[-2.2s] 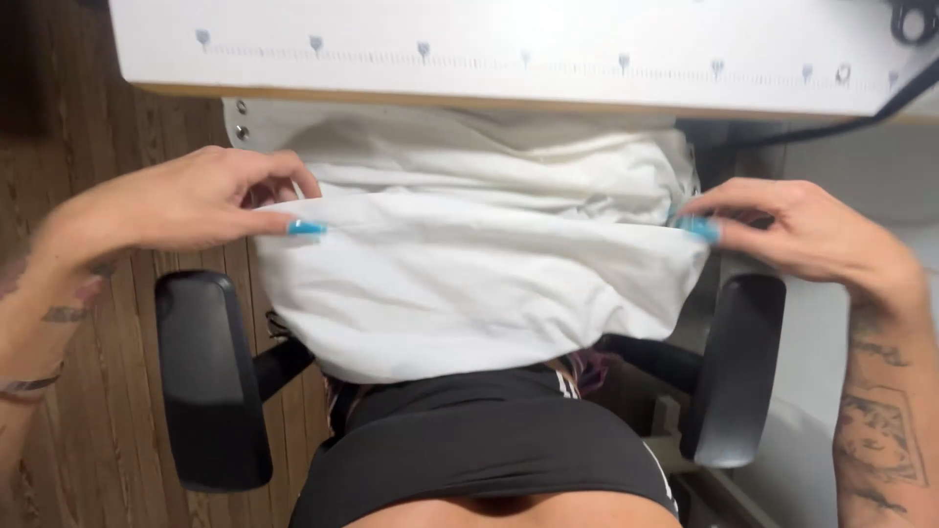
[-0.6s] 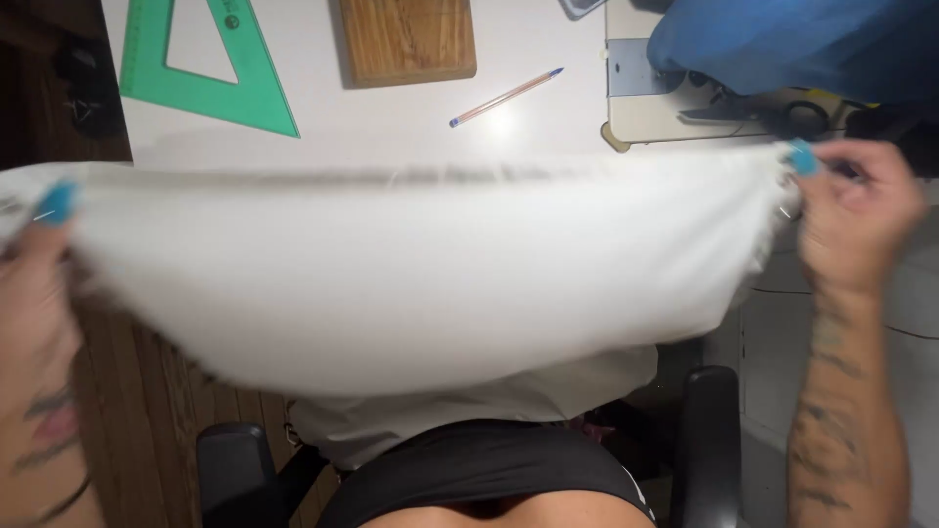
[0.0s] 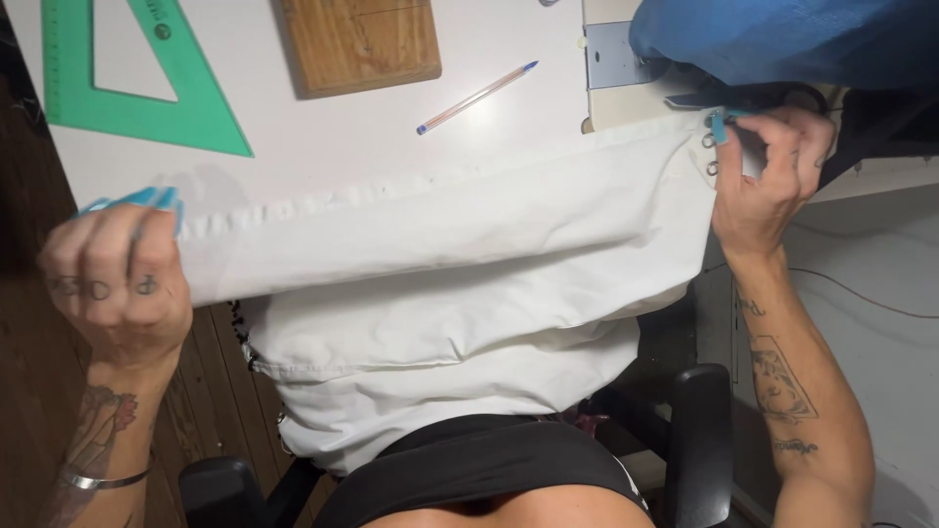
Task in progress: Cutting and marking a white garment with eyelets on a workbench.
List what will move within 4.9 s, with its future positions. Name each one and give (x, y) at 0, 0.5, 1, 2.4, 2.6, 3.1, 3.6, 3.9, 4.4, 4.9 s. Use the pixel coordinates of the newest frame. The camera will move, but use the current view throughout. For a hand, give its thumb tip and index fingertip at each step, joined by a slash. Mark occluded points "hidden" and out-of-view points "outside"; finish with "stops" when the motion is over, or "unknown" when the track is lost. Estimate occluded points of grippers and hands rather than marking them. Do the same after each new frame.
white garment with eyelets: (455, 279) (446, 275) (435, 268) (452, 287) (451, 281) (447, 289) (444, 290) (443, 286) (449, 285) (431, 291)
black-handled scissors: (756, 100) (756, 100) (756, 100) (756, 100) (756, 100) (747, 104) (827, 150) (775, 220) (732, 116) (694, 113)
green set square: (135, 91) (117, 119) (132, 86) (122, 51) stops
left hand: (151, 220)/(156, 210) (174, 178)/(162, 121) (148, 123)/(152, 75) (400, 218)/(402, 186) (451, 275)/(487, 224) (444, 281)/(481, 224) (448, 284)/(483, 223) (444, 280)/(484, 222) (447, 280)/(483, 220) (431, 299)/(472, 237)
right hand: (720, 134)/(741, 126) (637, 230)/(637, 178) (641, 200)/(632, 151) (663, 199)/(658, 158) (691, 181)/(682, 151) (752, 140)/(774, 98) (834, 156)/(847, 135) (781, 211)/(831, 193) (739, 109)/(771, 94) (693, 173)/(737, 126)

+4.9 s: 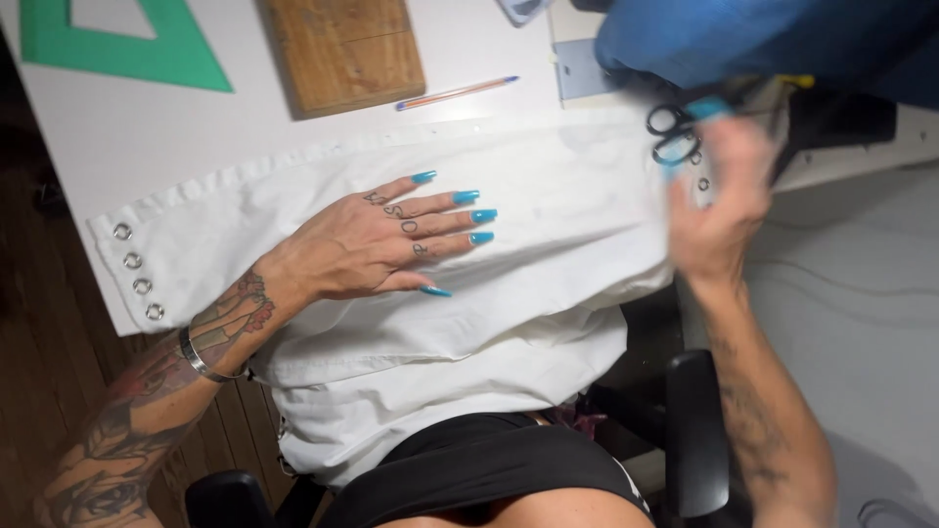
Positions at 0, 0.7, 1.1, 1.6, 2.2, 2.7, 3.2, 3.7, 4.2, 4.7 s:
white garment with eyelets: (433, 286) (404, 270) (407, 248) (437, 254) (415, 251) (418, 265) (418, 273) (432, 264) stops
left hand: (434, 290)/(473, 231) (169, 301)/(180, 241) (119, 243)/(131, 190) (348, 409)/(349, 380) (273, 238)/(274, 247) (261, 232)/(264, 246) (291, 463)/(296, 445) (393, 369)/(405, 336) (431, 353)/(431, 344) (375, 392)/(378, 379)
right hand: (674, 168)/(711, 123) (614, 248)/(621, 197) (560, 315)/(564, 275) (561, 352)/(544, 341) (497, 357)/(477, 342) (621, 386)/(609, 367) (584, 340)/(574, 335) (607, 398)/(609, 383) (521, 332)/(496, 286) (625, 371)/(602, 356)

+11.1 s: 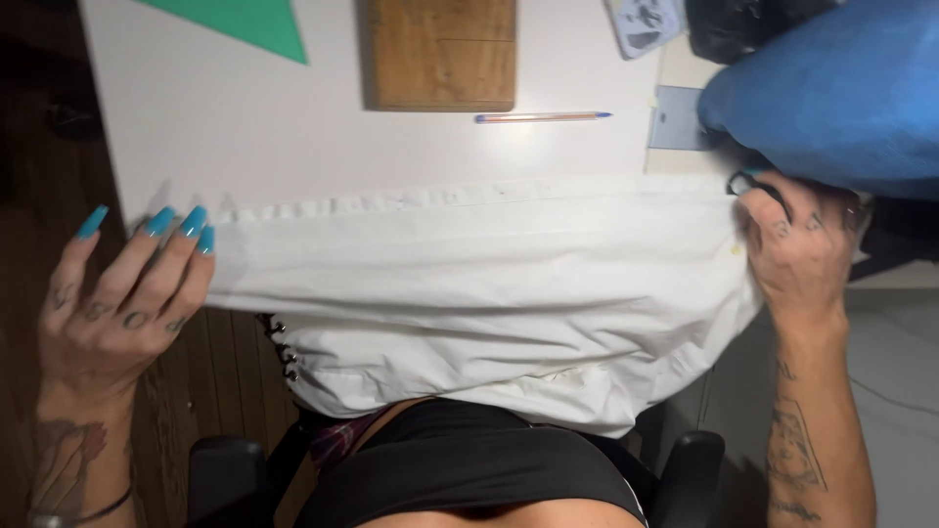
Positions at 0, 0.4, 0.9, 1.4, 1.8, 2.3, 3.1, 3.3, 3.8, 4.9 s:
white garment with eyelets: (491, 286) (514, 292) (500, 297) (496, 297) (503, 289) (480, 294) (478, 286) (476, 288) (490, 294) (473, 293)
black-handled scissors: (763, 185) (783, 194) (759, 196) (748, 196) (736, 191) stops
left hand: (91, 265)/(73, 246) (307, 288)/(301, 270) (481, 301)/(520, 276) (517, 314)/(538, 261) (489, 302)/(506, 253) (145, 275)/(83, 251) (164, 270)/(132, 256) (164, 263)/(131, 257) (421, 294)/(453, 270) (429, 290)/(459, 261)
right hand: (760, 200)/(750, 206) (782, 223)/(770, 226) (775, 243)/(753, 237) (762, 236)/(736, 226) (566, 280)/(543, 224) (556, 284)/(536, 232) (550, 279)/(531, 229) (553, 277)/(531, 224) (572, 259)/(559, 217) (562, 212)/(576, 188)

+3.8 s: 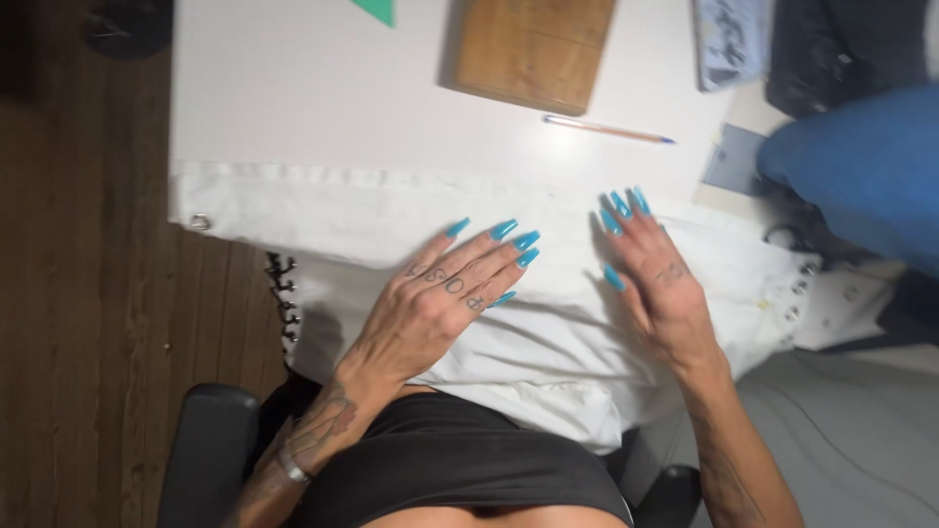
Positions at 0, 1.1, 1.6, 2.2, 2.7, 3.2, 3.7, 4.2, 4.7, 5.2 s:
white garment with eyelets: (521, 293) (507, 289) (498, 291) (491, 275) stops
orange ballpoint pen with blue tip: (609, 129) (609, 129) (609, 129) (606, 132) (705, 234) (666, 241) (658, 237) (657, 233) (725, 215) (612, 254)
left hand: (474, 284)/(513, 266) (481, 281)/(519, 257) (500, 299)/(518, 242) stops
right hand: (623, 275)/(623, 232) (627, 228)/(648, 206) (638, 219)/(657, 192) (627, 128)/(628, 106) (700, 216)/(691, 224) (639, 225)/(655, 224) (628, 225)/(644, 224) (629, 219)/(646, 221) (705, 207)/(710, 213) (605, 244)/(610, 241)

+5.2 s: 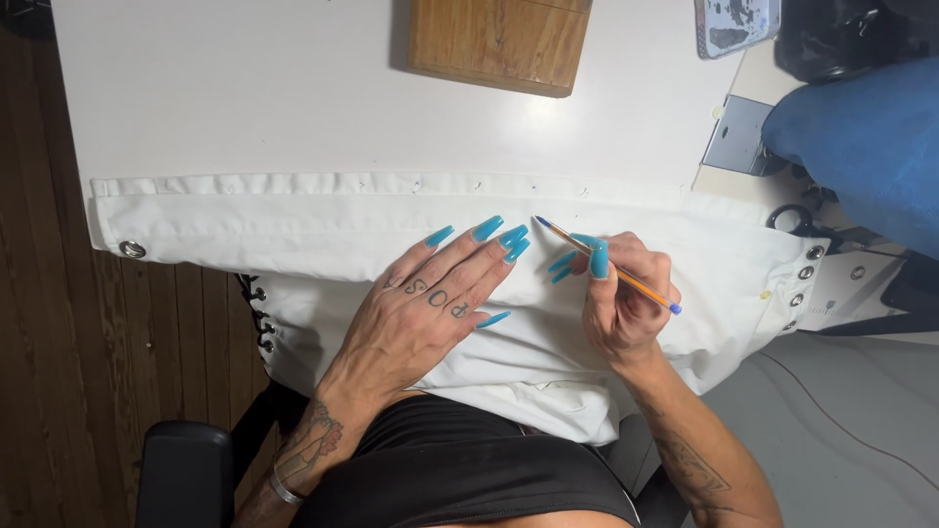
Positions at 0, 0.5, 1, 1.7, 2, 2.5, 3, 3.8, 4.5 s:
orange ballpoint pen with blue tip: (607, 264) (598, 262) (598, 260) (690, 211) (558, 265) (546, 257) (547, 256) (635, 220) (486, 266)
left hand: (488, 320)/(508, 260) (487, 317)/(509, 259) (489, 319)/(507, 258) (484, 321)/(507, 273) (483, 320)/(505, 272) (481, 311)/(505, 270) (483, 311)/(507, 271) (480, 305)/(502, 272) (471, 307)/(487, 295)
right hand: (599, 257)/(604, 252) (588, 255)/(596, 250) (584, 254)/(592, 252) (695, 225)/(697, 229) (568, 271)/(572, 263) (549, 257)/(560, 252) (552, 256)/(560, 248) (641, 251)/(652, 232) (492, 272)/(508, 264)

